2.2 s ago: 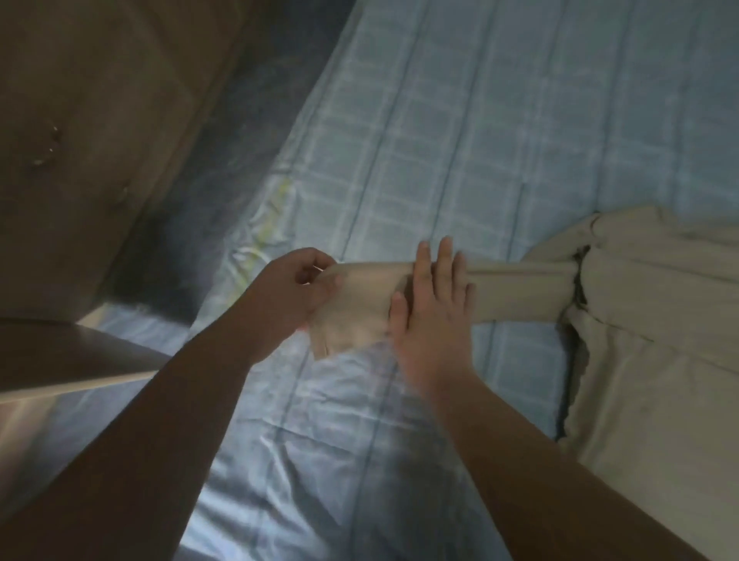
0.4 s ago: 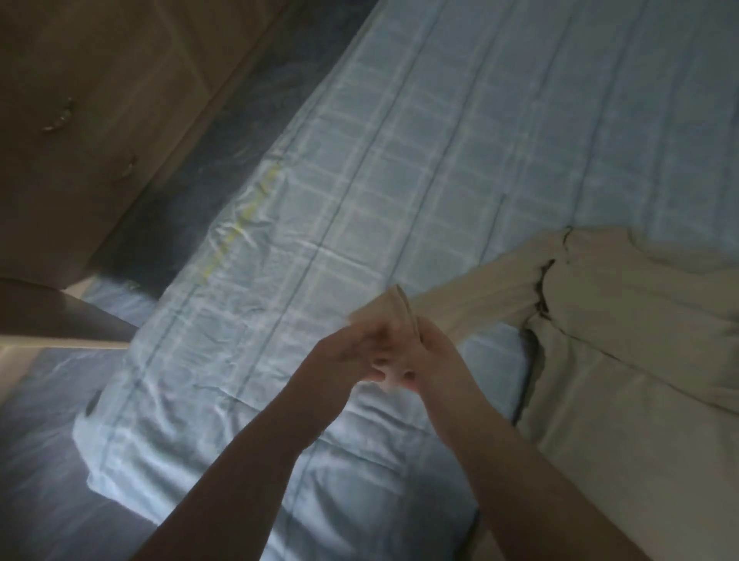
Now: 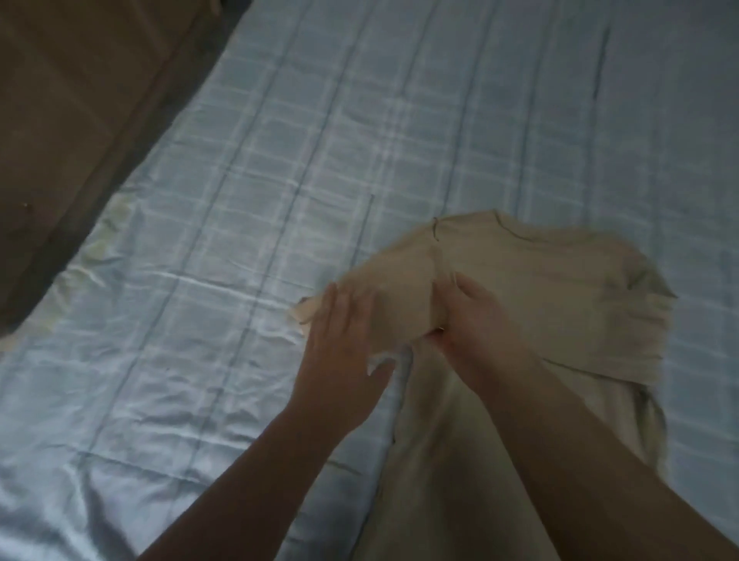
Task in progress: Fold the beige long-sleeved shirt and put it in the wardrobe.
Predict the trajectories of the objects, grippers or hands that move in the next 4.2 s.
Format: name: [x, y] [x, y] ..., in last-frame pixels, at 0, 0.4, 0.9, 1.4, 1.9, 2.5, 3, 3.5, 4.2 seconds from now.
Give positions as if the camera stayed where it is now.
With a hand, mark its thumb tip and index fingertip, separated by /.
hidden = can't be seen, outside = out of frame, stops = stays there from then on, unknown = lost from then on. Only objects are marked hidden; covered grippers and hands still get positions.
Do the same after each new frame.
beige long-sleeved shirt: [525, 387] [538, 380] [548, 375] [540, 377] [541, 415] [542, 439] outside outside [569, 473]

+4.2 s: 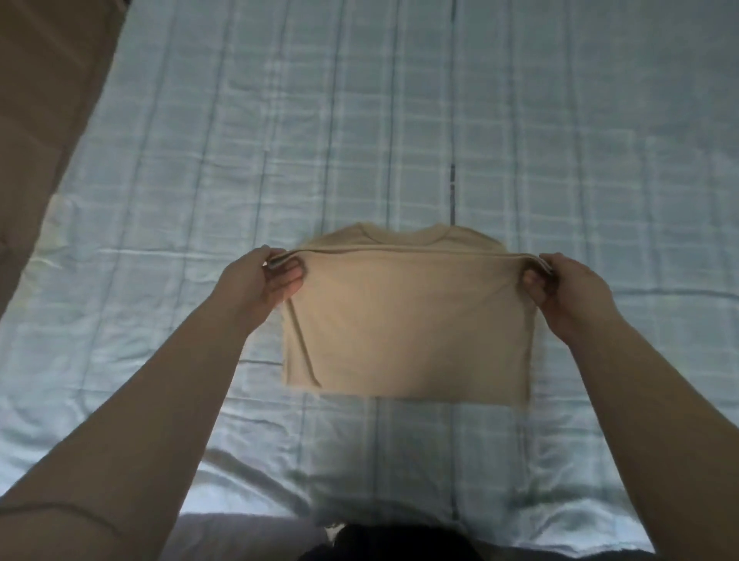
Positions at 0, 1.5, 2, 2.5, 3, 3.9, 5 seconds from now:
beige long-sleeved shirt: [408, 315] [408, 293] [404, 294] [411, 283] [380, 287] [335, 290] [352, 295]
left hand: [276, 253]/[284, 258] [344, 328]/[340, 297] [484, 283]/[479, 273] [517, 271]/[507, 257] [424, 236]/[431, 209] [306, 276]/[319, 246] [338, 249]/[335, 221]
right hand: [541, 261]/[534, 258] [478, 331]/[493, 301] [501, 342]/[520, 325] [504, 343]/[514, 350] [421, 343]/[432, 325] [352, 326]/[349, 311] [371, 253]/[381, 223]

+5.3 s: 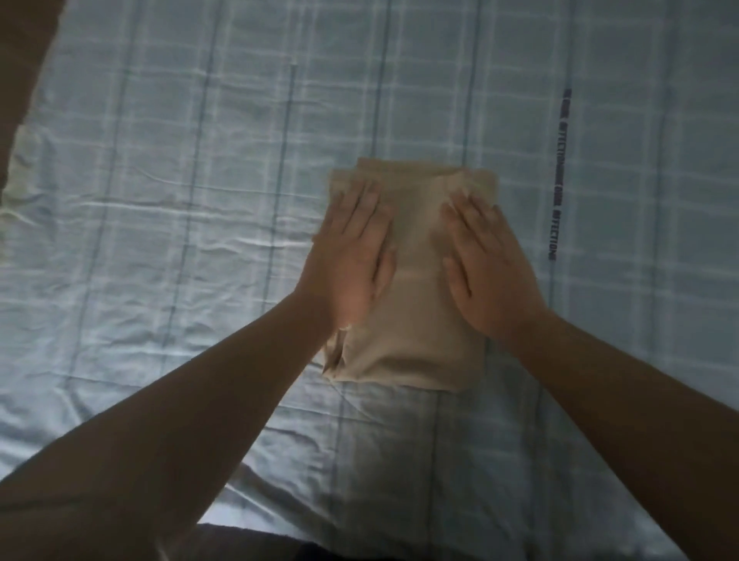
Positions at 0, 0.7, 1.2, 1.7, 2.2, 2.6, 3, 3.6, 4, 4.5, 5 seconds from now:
beige long-sleeved shirt: [410, 275] [408, 275] [403, 342] [411, 301] [412, 287] [419, 285] [415, 283] [142, 455] hidden hidden hidden
left hand: [391, 241]/[386, 199] [357, 376]/[375, 294] [351, 458]/[369, 373] [327, 278]/[366, 286] [347, 266]/[337, 290] [352, 262]/[311, 255] [358, 239]/[324, 262] outside/[54, 431] unknown
right hand: [449, 252]/[448, 205] [442, 385]/[452, 307] [469, 467]/[450, 389] [497, 296]/[486, 307] [490, 249]/[487, 279] [502, 257]/[510, 271] [482, 253]/[491, 274] [190, 414]/[227, 391] unknown

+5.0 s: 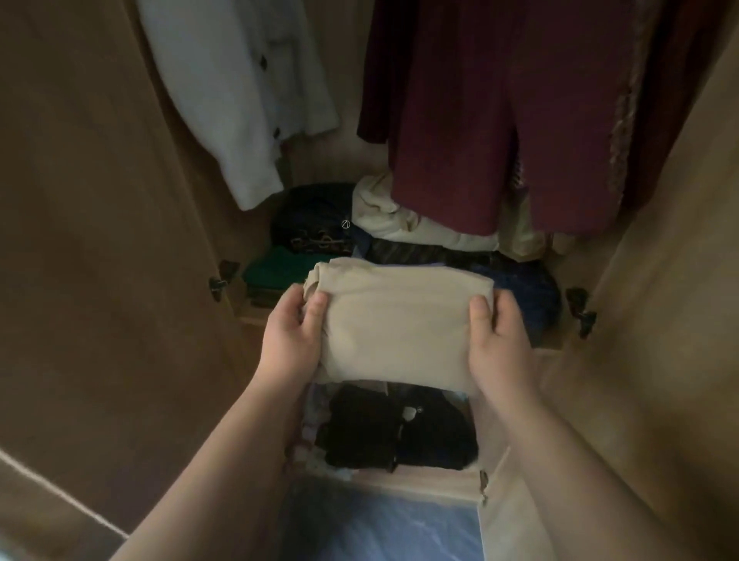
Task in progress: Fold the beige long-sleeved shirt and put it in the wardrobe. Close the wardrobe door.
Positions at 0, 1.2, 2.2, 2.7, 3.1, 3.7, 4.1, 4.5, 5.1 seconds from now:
beige long-sleeved shirt: [398, 325] [398, 272] [385, 272] stops
light wooden wardrobe door: [664, 335] [664, 335] [664, 335] [664, 335] outside [569, 304] [475, 219] [465, 209] [385, 282]
left hand: [322, 292]/[322, 312] [378, 248]/[373, 233] [451, 316]/[448, 286] [684, 547]/[670, 483] [701, 532]/[687, 464] [464, 421]/[463, 376] [355, 324]/[355, 298] [352, 308]/[355, 289] [256, 410]/[247, 372]
right hand: [476, 295]/[475, 295] [416, 247]/[425, 234] [471, 314]/[484, 290] outside outside [493, 473]/[534, 408] [397, 353]/[410, 295] [393, 325]/[410, 275] [317, 388]/[315, 345]

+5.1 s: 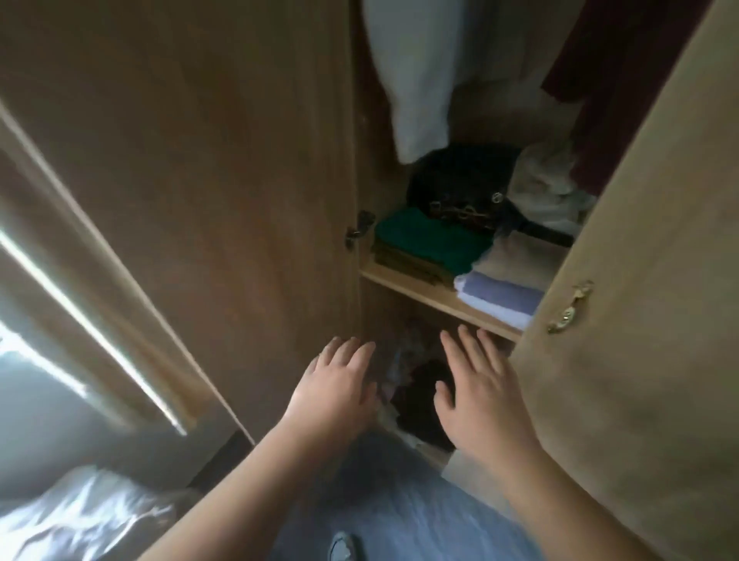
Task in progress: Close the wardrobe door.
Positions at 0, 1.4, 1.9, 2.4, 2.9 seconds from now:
light wooden wardrobe door: [641, 301] [641, 301] [641, 301] outside outside
light wooden wardrobe door: [219, 197] [373, 224] [450, 173] [437, 158] [442, 151]
left hand: [373, 379]/[371, 337] [333, 387]/[365, 350] [499, 343]/[535, 287] [557, 315]/[556, 259] [554, 316]/[561, 257]
right hand: [440, 381]/[447, 333] [406, 423]/[429, 364] [587, 316]/[600, 258] [570, 282]/[584, 231] [569, 276]/[584, 229]

